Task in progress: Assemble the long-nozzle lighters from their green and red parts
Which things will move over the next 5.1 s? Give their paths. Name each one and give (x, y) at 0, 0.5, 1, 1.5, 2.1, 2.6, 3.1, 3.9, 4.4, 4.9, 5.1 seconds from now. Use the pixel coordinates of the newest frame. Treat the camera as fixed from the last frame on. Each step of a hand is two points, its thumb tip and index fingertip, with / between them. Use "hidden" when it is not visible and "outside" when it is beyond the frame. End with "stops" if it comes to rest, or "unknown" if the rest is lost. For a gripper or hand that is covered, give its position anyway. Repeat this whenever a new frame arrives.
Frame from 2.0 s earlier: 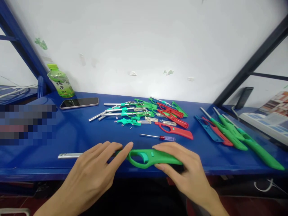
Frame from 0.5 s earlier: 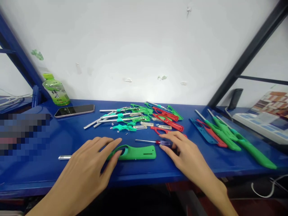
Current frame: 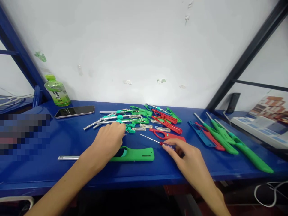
green long-nozzle lighter: (124, 154) (124, 154) (124, 154) (124, 154) (124, 154) (124, 154) (124, 154) (124, 154) (124, 154) (113, 156) (114, 156)
small screwdriver with purple and red handle: (161, 143) (162, 143) (167, 142) (170, 114) (158, 115) (158, 116) (167, 112) (181, 116) (176, 119) (165, 133) (163, 137)
tiny screw: hidden hidden hidden (134, 125) (132, 121) (130, 121) (131, 123) (145, 132) (147, 134) (152, 148) hidden
left hand: (120, 132)/(121, 135) (122, 131)/(122, 135) (130, 127)/(128, 134) (134, 126)/(134, 128) (136, 124)/(133, 125) (133, 120)/(131, 120) (136, 121)/(134, 123) (148, 134)/(145, 137) (151, 136)/(148, 139) (151, 148)/(153, 151) (150, 149)/(152, 154)
right hand: (165, 145)/(164, 144) (165, 145)/(164, 144) (172, 143)/(171, 141) (175, 110)/(178, 99) (162, 115)/(164, 109) (163, 117)/(168, 109) (168, 107)/(175, 103) (183, 107)/(190, 103) (175, 113)/(182, 96) (166, 123)/(158, 116) (160, 129)/(152, 124)

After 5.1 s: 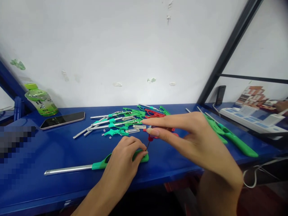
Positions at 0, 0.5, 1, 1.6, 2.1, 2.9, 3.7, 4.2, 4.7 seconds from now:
left hand: (144, 150)/(146, 154) (143, 148)/(145, 154) (143, 148)/(146, 154) (144, 149)/(147, 155) (143, 147)/(148, 148) (147, 147)/(148, 150) (144, 145)/(149, 151) (146, 146)/(149, 150) (145, 146)/(150, 149)
right hand: (147, 130)/(139, 126) (148, 125)/(141, 122) (151, 122)/(143, 117) (151, 121)/(144, 118) (144, 129)/(151, 131) (140, 126)/(151, 129) (146, 125)/(143, 123) (146, 127)/(154, 127) (146, 120)/(165, 132)

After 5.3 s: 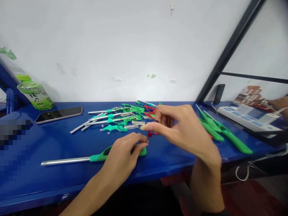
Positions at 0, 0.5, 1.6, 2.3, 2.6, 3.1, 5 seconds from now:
green long-nozzle lighter: (106, 155) (105, 155) (105, 156) (105, 156) (104, 156) (100, 156) (235, 130)
small screwdriver with purple and red handle: (150, 134) (149, 133) (149, 137) (149, 132) (159, 124) (146, 138) (146, 140)
left hand: (144, 142)/(147, 145) (143, 141)/(149, 144) (144, 143)/(149, 145) (137, 141)/(148, 142) (141, 147)/(145, 142) (131, 150)/(137, 145) (117, 131)/(123, 114)
right hand: (139, 125)/(157, 128) (138, 121)/(152, 126) (140, 129)/(153, 131) (144, 124)/(148, 124) (160, 121)/(162, 120) (154, 140)/(148, 135) (250, 133)/(251, 137)

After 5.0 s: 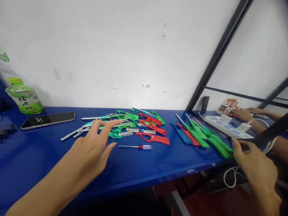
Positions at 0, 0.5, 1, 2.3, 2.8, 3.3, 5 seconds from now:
red lighter shell half: (189, 135) (185, 130) (183, 132) (141, 161) (139, 163) stops
metal nozzle with teal collar and wires: (104, 127) (104, 127) (104, 127) (104, 127) (104, 127) (105, 130) (100, 157)
left hand: (112, 139)/(119, 122) (114, 148)/(121, 144) (115, 148)/(120, 147) (100, 140)/(107, 140) (81, 129)/(87, 126) (86, 133)/(86, 136) (76, 153)/(70, 158)
right hand: (230, 141)/(231, 145) (186, 135)/(185, 134) (187, 136)/(191, 138) (150, 149)/(151, 161) (146, 154)/(145, 157) stops

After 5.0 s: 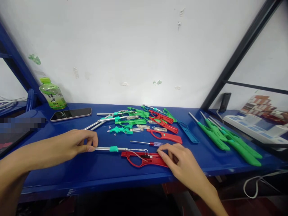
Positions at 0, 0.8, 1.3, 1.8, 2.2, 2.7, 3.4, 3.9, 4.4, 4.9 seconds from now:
metal nozzle with teal collar and wires: (114, 149) (112, 150) (111, 153) (112, 152) (111, 152) (113, 153) (116, 154) (116, 152) (118, 151) (116, 143)
left hand: (94, 144)/(89, 148) (119, 151)/(122, 152) (121, 149)/(121, 154) (119, 151)/(119, 156) (118, 150)/(120, 156) (117, 150)/(118, 159) (113, 150)/(115, 161) (113, 149)/(116, 160) (124, 149)/(129, 153) (123, 142)/(127, 145)
right hand: (159, 152)/(157, 154) (151, 168)/(156, 157) (152, 165)/(158, 158) (153, 163)/(159, 158) (153, 164)/(159, 159) (153, 163)/(159, 159) (153, 162)/(159, 158) stops

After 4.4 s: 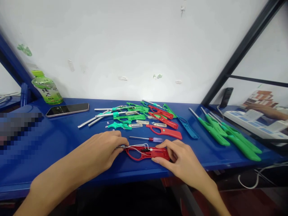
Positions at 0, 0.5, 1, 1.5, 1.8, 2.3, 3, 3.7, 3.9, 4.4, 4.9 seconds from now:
metal nozzle with teal collar and wires: (116, 147) (114, 139) (116, 137) (116, 137) (116, 137) (114, 139) (116, 137) (109, 139) (109, 138) (115, 138) (114, 138)
left hand: (122, 145)/(128, 149) (121, 138)/(126, 141) (128, 130)/(130, 136) (133, 137)/(122, 145) (132, 139)/(124, 148) (131, 137)/(121, 147) (129, 125)/(121, 142) (126, 123)/(114, 140) (124, 121)/(114, 138) (128, 124)/(122, 141) (127, 124)/(121, 144)

